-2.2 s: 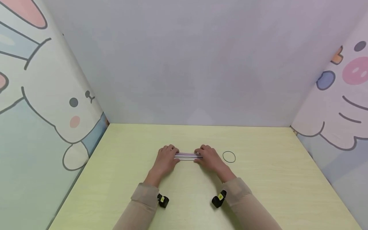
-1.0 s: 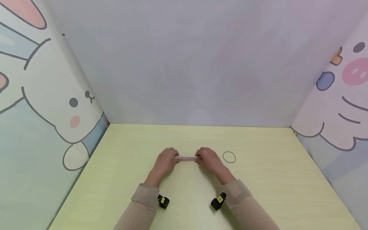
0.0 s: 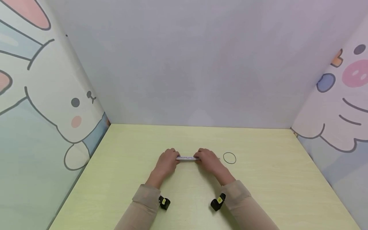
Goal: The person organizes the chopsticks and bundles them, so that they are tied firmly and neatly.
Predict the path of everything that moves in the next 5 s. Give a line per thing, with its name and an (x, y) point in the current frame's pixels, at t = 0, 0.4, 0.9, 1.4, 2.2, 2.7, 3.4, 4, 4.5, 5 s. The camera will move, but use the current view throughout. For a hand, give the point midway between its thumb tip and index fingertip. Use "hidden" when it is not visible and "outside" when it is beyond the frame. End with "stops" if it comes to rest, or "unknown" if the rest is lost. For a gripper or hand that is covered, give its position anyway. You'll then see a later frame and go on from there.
left hand: (179, 163) (179, 163) (178, 162) (176, 163) (174, 157) (174, 150) (171, 152) stops
right hand: (195, 162) (196, 162) (194, 161) (196, 162) (201, 160) (206, 147) (205, 146) (213, 144) (221, 145) (225, 156)

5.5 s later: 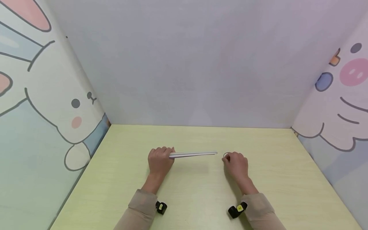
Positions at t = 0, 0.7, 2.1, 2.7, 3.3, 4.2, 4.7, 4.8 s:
dark blue elastic band: (227, 156) (225, 155) (211, 153) (209, 151) (205, 156) (211, 153) (208, 155) (207, 155)
right hand: (225, 161) (227, 155) (215, 157) (211, 160) (201, 169) (213, 157) (204, 158) (203, 158)

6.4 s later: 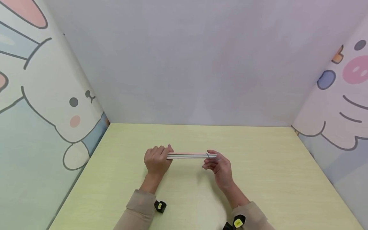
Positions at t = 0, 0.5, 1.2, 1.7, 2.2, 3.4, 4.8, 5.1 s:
right hand: (213, 156) (206, 160) (210, 164) (202, 169) (194, 173) (198, 165) (208, 158) (209, 160)

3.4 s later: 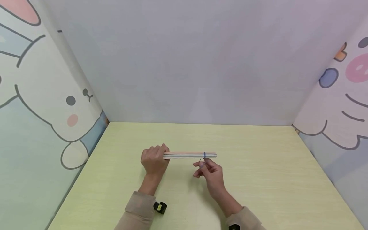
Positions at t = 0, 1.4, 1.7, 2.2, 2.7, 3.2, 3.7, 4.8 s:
bunch of pastel chopsticks: (182, 155) (183, 156) (184, 157) (184, 157) (184, 156) (187, 157) (189, 158) (190, 158)
left hand: (161, 151) (162, 151) (163, 151) (163, 152) (163, 151) (166, 152) stops
right hand: (198, 165) (207, 158) (209, 161) (208, 161) (210, 159) (207, 161) stops

